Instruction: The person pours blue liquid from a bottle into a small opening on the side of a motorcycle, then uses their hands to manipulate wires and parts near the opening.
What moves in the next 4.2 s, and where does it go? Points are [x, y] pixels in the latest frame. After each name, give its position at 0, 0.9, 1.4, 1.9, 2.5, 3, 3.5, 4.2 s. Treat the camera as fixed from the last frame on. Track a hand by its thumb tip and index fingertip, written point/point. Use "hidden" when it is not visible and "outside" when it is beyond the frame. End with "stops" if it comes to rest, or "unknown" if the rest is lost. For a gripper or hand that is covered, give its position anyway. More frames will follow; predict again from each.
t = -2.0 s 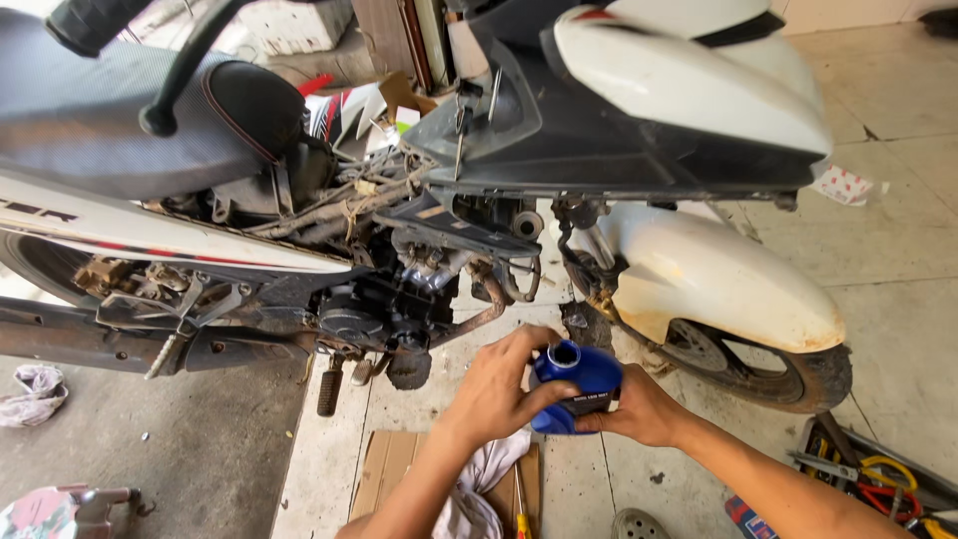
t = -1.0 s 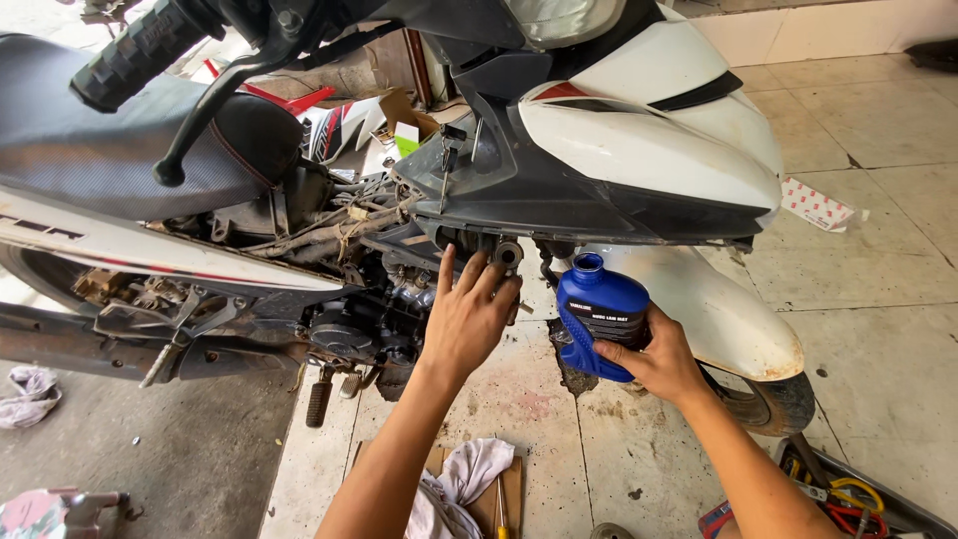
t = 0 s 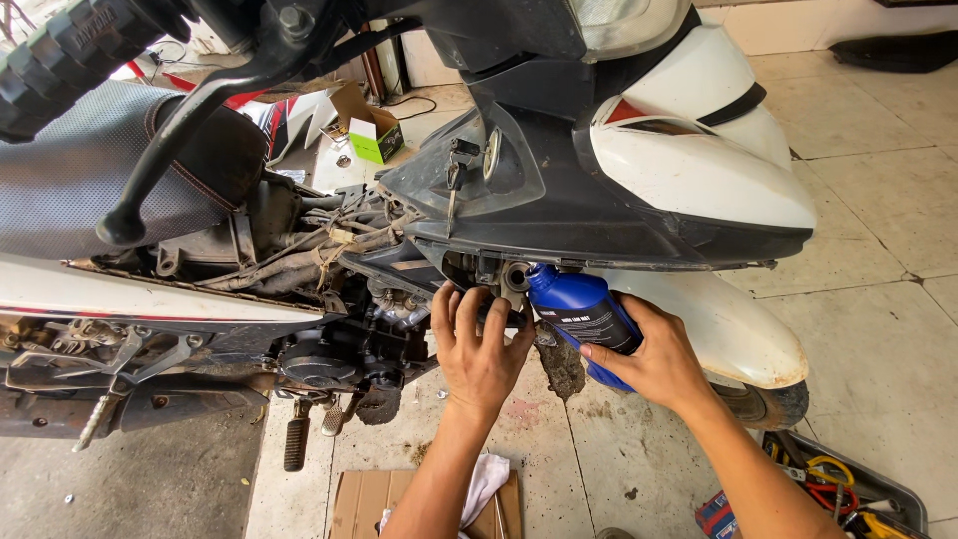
left hand: [518, 308]/[505, 302] [519, 310]/[508, 299] [519, 311]/[509, 299] [521, 310]/[509, 301] [530, 307]/[511, 303] [548, 314]/[511, 303] stops
right hand: [582, 351]/[596, 309] [586, 343]/[597, 293] [585, 343]/[596, 292] [587, 343]/[599, 292] [591, 341]/[601, 289] stops

